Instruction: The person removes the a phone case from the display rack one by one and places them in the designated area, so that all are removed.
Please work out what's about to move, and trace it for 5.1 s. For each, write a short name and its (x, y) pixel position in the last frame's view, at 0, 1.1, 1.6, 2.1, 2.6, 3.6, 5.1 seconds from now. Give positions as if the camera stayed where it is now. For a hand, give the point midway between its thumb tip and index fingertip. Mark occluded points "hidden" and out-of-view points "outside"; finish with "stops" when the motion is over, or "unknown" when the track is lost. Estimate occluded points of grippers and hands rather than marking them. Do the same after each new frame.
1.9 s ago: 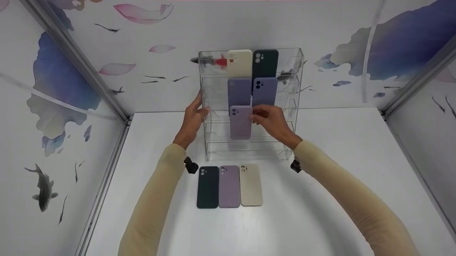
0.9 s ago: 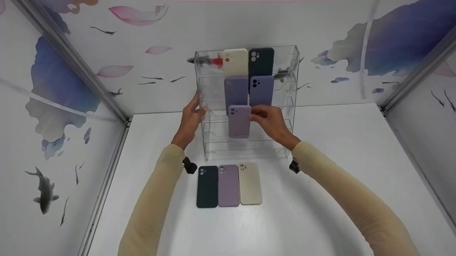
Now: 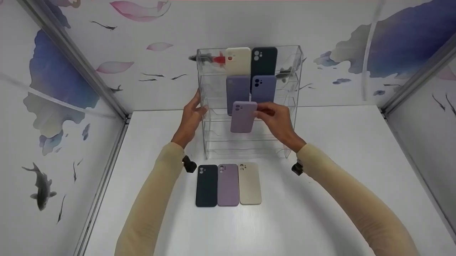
lilac phone case: (244, 117) (266, 128) (277, 141) (284, 156) (285, 170) (274, 185) (267, 185)
right hand: (257, 112) (280, 122) (291, 135) (297, 149) (298, 161) (285, 172) (278, 169)

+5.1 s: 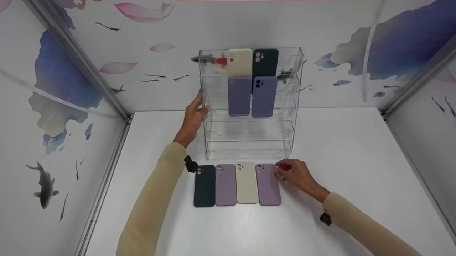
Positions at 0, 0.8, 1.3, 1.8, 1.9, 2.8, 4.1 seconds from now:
right hand: (278, 169) (286, 152) (285, 137) (283, 117) (283, 114) (280, 95) (276, 85)

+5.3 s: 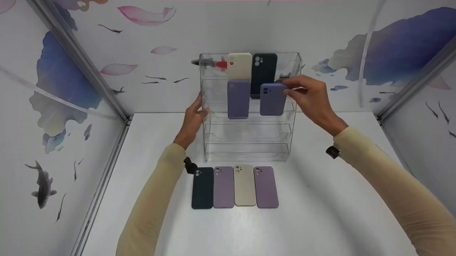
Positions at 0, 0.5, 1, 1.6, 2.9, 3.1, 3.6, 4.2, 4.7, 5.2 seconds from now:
blue-violet phone case: (273, 100) (279, 108) (282, 121) (285, 137) (290, 172) (289, 176) (290, 180) (290, 182) (288, 187) (288, 188)
right hand: (286, 89) (293, 97) (296, 110) (297, 127) (300, 161) (299, 164) (299, 166) (300, 164) (297, 167) (296, 169)

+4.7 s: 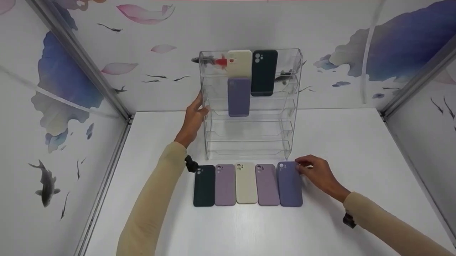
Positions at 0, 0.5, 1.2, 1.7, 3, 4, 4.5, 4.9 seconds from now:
right hand: (299, 164) (298, 166) (296, 166) (292, 166) (296, 137) (298, 109) (292, 103) (286, 99)

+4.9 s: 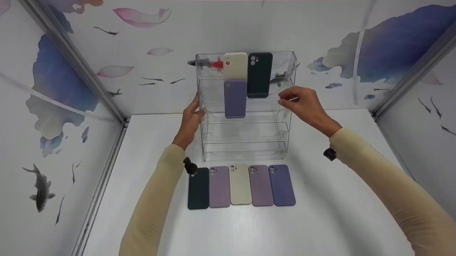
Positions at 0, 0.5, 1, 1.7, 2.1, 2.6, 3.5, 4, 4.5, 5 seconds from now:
blue-violet phone case: (235, 99) (235, 99) (235, 99) (235, 99) (235, 99) (237, 99) (251, 101) (264, 108) (271, 118) (277, 121)
right hand: (282, 100) (271, 96) (260, 92) (248, 88) (247, 88) (250, 89) (266, 91) (280, 99) (286, 108) (294, 113)

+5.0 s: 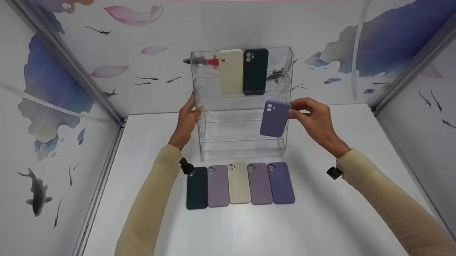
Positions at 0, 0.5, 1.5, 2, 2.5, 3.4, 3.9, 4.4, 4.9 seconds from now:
blue-violet phone case: (275, 119) (285, 120) (300, 131) (301, 143) (305, 149) (306, 166) (305, 170) (305, 175) (304, 179)
right hand: (292, 110) (302, 111) (317, 122) (317, 133) (320, 139) (320, 152) (318, 155) (317, 158) (315, 162)

